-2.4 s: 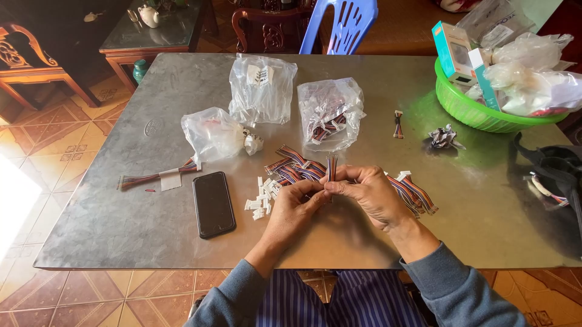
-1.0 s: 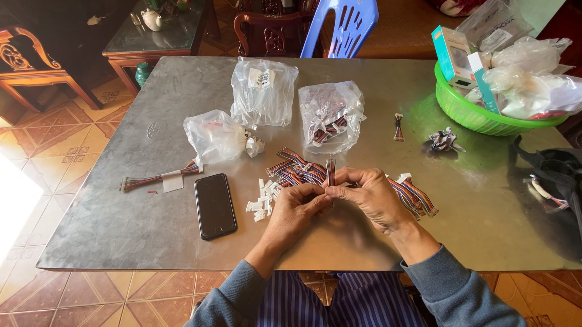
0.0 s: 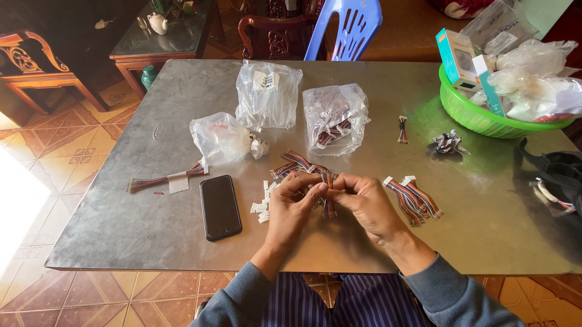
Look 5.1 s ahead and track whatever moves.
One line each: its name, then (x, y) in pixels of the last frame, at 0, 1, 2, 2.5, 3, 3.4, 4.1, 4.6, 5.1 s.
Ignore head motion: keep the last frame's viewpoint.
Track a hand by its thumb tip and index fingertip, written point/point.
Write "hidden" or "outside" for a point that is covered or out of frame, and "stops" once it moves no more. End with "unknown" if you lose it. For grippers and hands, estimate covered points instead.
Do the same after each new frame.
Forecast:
multicolored ribbon cable: (328, 195) (335, 200) (336, 181) (336, 186) (337, 188) (341, 191) (333, 178) (325, 178) (323, 178)
left hand: (325, 185)/(322, 177) (328, 190)/(326, 192) (340, 203)/(339, 200) (340, 206)/(337, 206) (339, 208)/(336, 208) (342, 211)/(339, 213) (336, 201)/(334, 204) (330, 192)/(328, 193) (329, 193)/(327, 195)
right hand: (318, 194)/(322, 198) (327, 210)/(331, 210) (330, 178)/(334, 186) (333, 184)/(337, 188) (334, 182)/(336, 183) (339, 178)/(342, 179) (324, 190)/(328, 192) (337, 171)/(331, 173) (326, 185)/(326, 182)

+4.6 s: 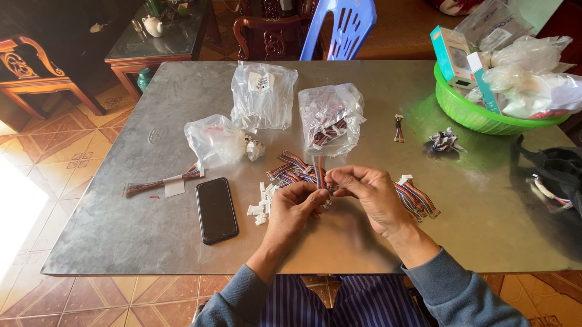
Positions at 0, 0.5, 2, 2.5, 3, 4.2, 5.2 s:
right hand: (333, 171)/(327, 173) (323, 185)/(322, 182) (335, 177)/(336, 177) (322, 185)/(323, 183) (326, 189)/(328, 189) (335, 177)/(336, 177) (324, 188)/(327, 186)

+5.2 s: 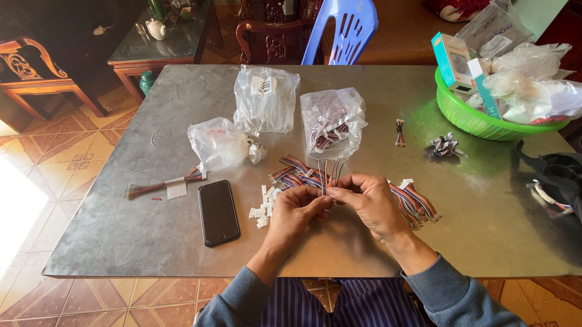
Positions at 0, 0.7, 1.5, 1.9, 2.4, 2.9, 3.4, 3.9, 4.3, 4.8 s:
multicolored ribbon cable: (327, 183) (330, 182) (332, 182) (330, 182) (328, 182) (336, 188) (349, 181) stops
left hand: (333, 199)/(330, 196) (330, 197)/(330, 195) (329, 196)/(331, 195) (326, 193)/(329, 192) (325, 192)/(328, 191) (327, 198)/(327, 197) (282, 214)/(280, 206) (279, 221)/(269, 220) (291, 212)/(287, 211) (322, 187)/(322, 179)
right hand: (327, 191)/(329, 190) (327, 190)/(329, 189) (325, 190)/(326, 190) (327, 187)/(330, 189) (328, 187)/(333, 188) (328, 183)/(330, 183) (337, 180)/(339, 181) (340, 181)/(340, 180) stops

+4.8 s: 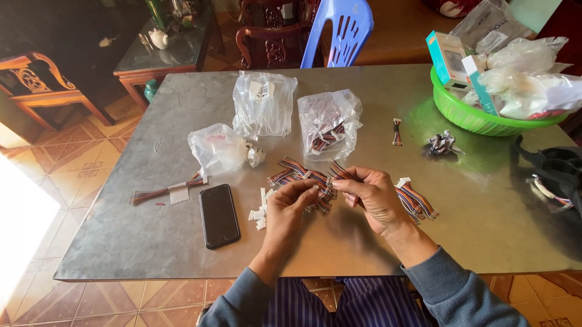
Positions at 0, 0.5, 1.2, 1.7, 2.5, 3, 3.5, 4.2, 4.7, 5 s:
multicolored ribbon cable: (347, 180) (344, 183) (342, 187) (342, 187) (341, 187) (340, 188) (336, 190) (333, 192) (339, 188) (337, 186)
right hand: (334, 185)/(333, 181) (328, 189)/(327, 183) (328, 196)/(329, 191) (329, 195)/(330, 190) (326, 196)/(326, 189) (323, 198)/(324, 190) (324, 196)/(325, 197) (321, 197)/(321, 195) (324, 192)/(324, 190) (328, 193)/(328, 189)

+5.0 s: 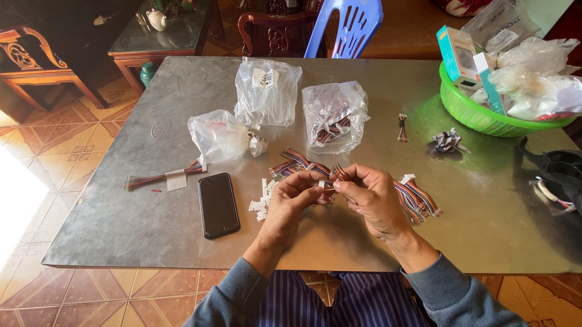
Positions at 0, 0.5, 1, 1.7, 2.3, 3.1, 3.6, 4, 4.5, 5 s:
right hand: (334, 185)/(334, 181) (337, 186)/(339, 185) (337, 188)/(339, 185) (335, 187)/(337, 185) (331, 184)/(331, 180) (328, 184)/(329, 180) (330, 182)/(329, 183) (331, 183)/(330, 185) (323, 191)/(325, 183) (330, 187)/(327, 185)

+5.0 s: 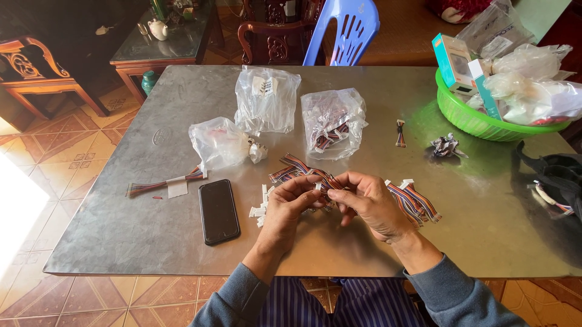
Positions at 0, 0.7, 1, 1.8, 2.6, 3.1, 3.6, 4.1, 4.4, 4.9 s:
right hand: (329, 192)/(326, 191) (328, 191)/(327, 190) (329, 192)/(328, 190) (326, 193)/(325, 191) (334, 189)/(336, 188) (339, 191)/(341, 193) (337, 192)/(340, 194) (336, 191)/(338, 192) stops

